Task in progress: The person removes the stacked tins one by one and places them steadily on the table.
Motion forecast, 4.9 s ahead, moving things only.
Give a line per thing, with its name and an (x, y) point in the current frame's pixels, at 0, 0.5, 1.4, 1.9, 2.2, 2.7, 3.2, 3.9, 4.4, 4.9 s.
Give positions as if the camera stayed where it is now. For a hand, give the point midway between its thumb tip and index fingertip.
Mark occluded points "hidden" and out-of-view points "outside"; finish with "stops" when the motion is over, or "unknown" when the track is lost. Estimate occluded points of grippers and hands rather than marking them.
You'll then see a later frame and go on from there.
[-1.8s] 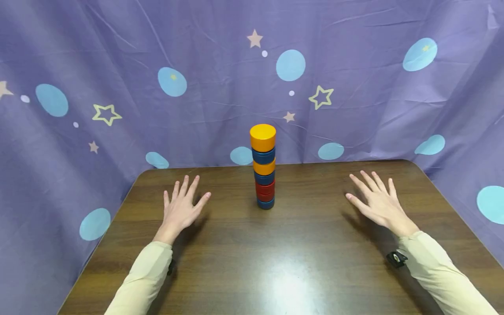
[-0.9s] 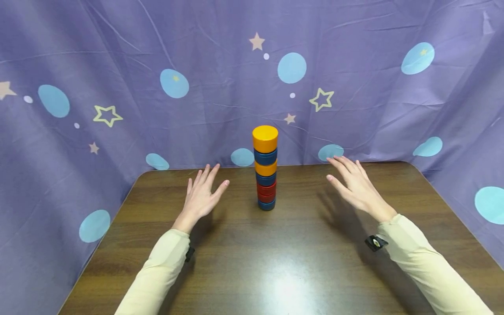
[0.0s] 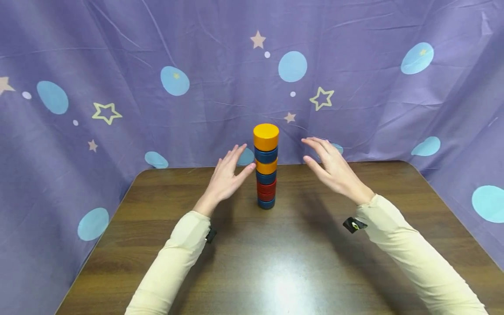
orange round tin: (266, 136) (266, 136) (266, 136) (266, 136) (268, 137) (276, 135) (288, 134) (299, 146) (303, 154) (302, 164)
left hand: (245, 154) (254, 147) (265, 144) stops
right hand: (298, 150) (289, 142) (270, 129) (260, 132) (261, 133) (269, 131) (281, 130) (294, 142) (297, 151) (296, 161)

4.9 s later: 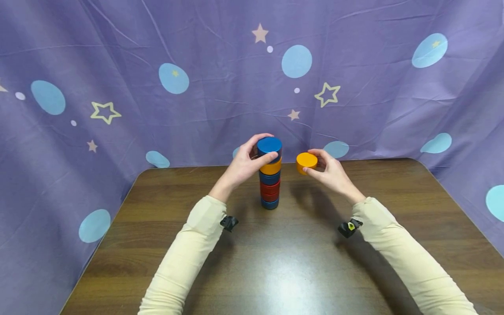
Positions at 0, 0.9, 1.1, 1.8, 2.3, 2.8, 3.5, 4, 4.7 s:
orange round tin: (306, 164) (305, 180) (304, 181) (303, 184) stops
left hand: (269, 145) (269, 144) (269, 145) (269, 147) (269, 147) (268, 148) (264, 156) (266, 158) (266, 160)
right hand: (301, 161) (300, 178) (298, 180) (298, 182) (303, 173) (303, 159) (293, 151) (279, 149) (265, 147)

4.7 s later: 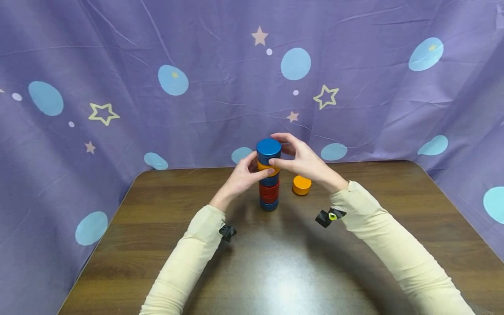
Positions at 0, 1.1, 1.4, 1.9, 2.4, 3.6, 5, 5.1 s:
blue round tin: (269, 151) (282, 149) (290, 148) (300, 155) (306, 163) (319, 174) (320, 182) (320, 182)
right hand: (265, 148) (278, 146) (286, 145) (296, 153) (301, 161) (315, 173) (316, 182) (316, 183)

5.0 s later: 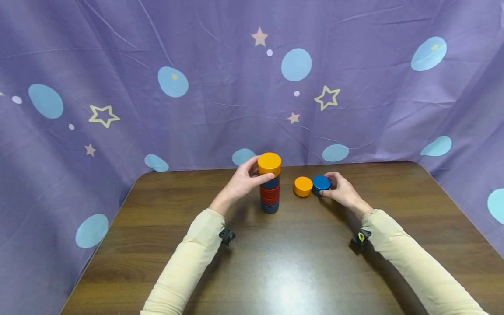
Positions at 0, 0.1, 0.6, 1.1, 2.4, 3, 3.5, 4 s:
right hand: (317, 184) (317, 184) (317, 184) (320, 181) (284, 164) (269, 162) (267, 161) (270, 164)

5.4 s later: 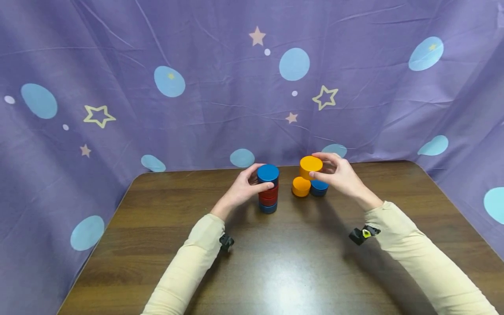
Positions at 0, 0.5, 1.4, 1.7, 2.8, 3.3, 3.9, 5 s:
orange round tin: (311, 167) (324, 172) (341, 180) (341, 183) (338, 184) stops
right hand: (306, 165) (319, 169) (336, 177) (337, 181) (335, 181) (333, 172) (310, 176) (272, 172)

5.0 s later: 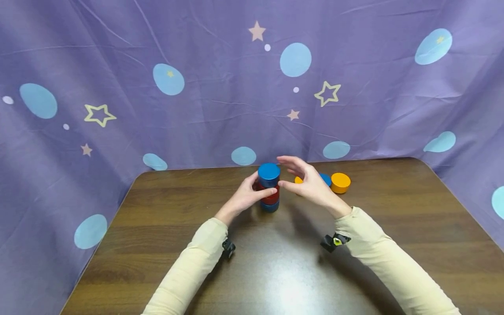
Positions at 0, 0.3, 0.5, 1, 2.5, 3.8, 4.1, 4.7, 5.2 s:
blue round tin: (269, 175) (269, 175) (270, 176) (270, 176) (310, 173) (343, 168) (348, 168) (356, 171) (360, 173)
right hand: (273, 171) (266, 171) (265, 172) (266, 173) (306, 171) (339, 166) (345, 166) (353, 168) (357, 170)

